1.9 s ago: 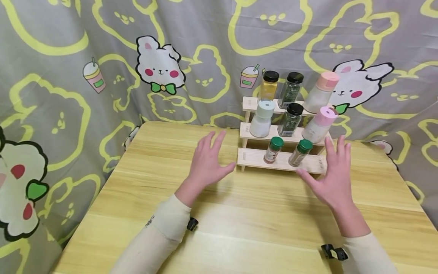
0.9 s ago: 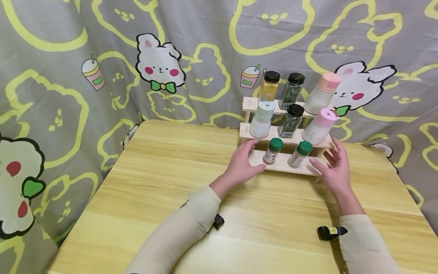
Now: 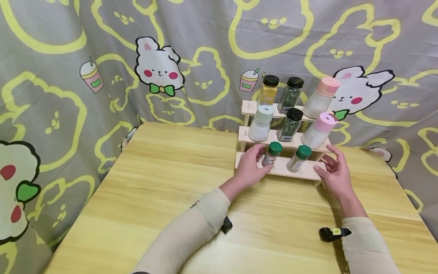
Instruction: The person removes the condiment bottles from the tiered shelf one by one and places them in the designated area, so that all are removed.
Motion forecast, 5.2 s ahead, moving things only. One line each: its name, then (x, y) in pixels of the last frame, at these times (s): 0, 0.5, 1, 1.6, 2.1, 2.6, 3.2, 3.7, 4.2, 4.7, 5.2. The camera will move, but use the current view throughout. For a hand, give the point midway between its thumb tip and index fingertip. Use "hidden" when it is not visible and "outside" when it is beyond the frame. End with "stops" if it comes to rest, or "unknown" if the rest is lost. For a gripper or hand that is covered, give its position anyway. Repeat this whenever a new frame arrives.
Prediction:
small green-capped spice jar with red label: (272, 155) (272, 154) (269, 154) (254, 151) (236, 144) (222, 134) (219, 130) stops
left hand: (271, 157) (275, 157) (272, 157) (258, 154) (240, 147) (225, 136) (221, 132) stops

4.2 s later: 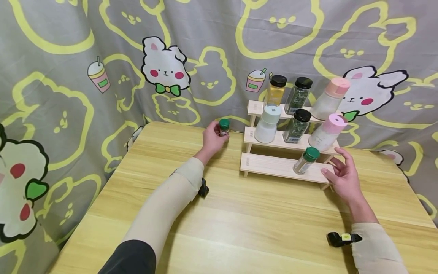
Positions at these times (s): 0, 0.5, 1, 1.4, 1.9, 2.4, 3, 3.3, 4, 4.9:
left hand: (226, 131) (225, 133) (225, 133) (223, 136) (221, 142) (229, 151) (250, 157) (263, 163) (284, 166) (300, 163)

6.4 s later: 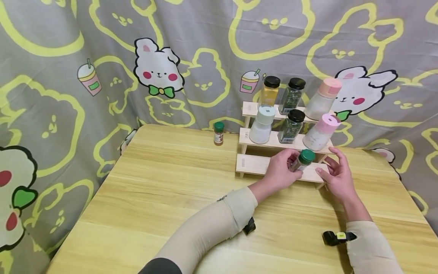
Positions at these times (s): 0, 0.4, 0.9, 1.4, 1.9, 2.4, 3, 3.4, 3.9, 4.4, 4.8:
green-capped jar of pale spice: (302, 161) (300, 162) (294, 163) (287, 162) (273, 162) (257, 156) (233, 149) (220, 143) (211, 139) (206, 134) (204, 133)
left hand: (303, 165) (302, 166) (296, 166) (288, 165) (274, 165) (259, 160) (236, 151) (221, 146) (211, 141) (206, 137) (205, 135)

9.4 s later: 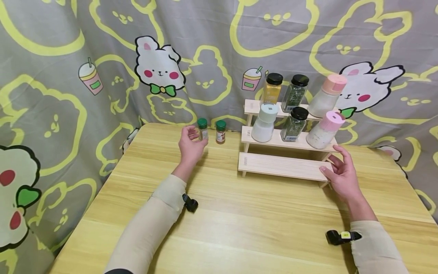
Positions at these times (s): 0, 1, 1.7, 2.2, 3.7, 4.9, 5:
left hand: (201, 133) (222, 128) (244, 122) (255, 123) (266, 123) (261, 125) (260, 125)

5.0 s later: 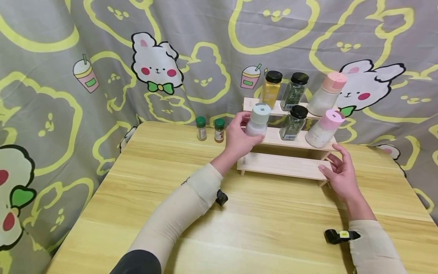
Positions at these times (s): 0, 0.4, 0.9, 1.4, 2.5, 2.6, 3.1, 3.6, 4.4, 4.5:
white shaker with pale mint cap: (258, 122) (255, 122) (249, 122) (240, 122) (205, 115) (202, 114) (189, 114) (178, 116) (175, 121) (175, 121)
left hand: (259, 124) (256, 125) (251, 125) (241, 125) (205, 118) (202, 117) (188, 115) (177, 118) (174, 123) (174, 123)

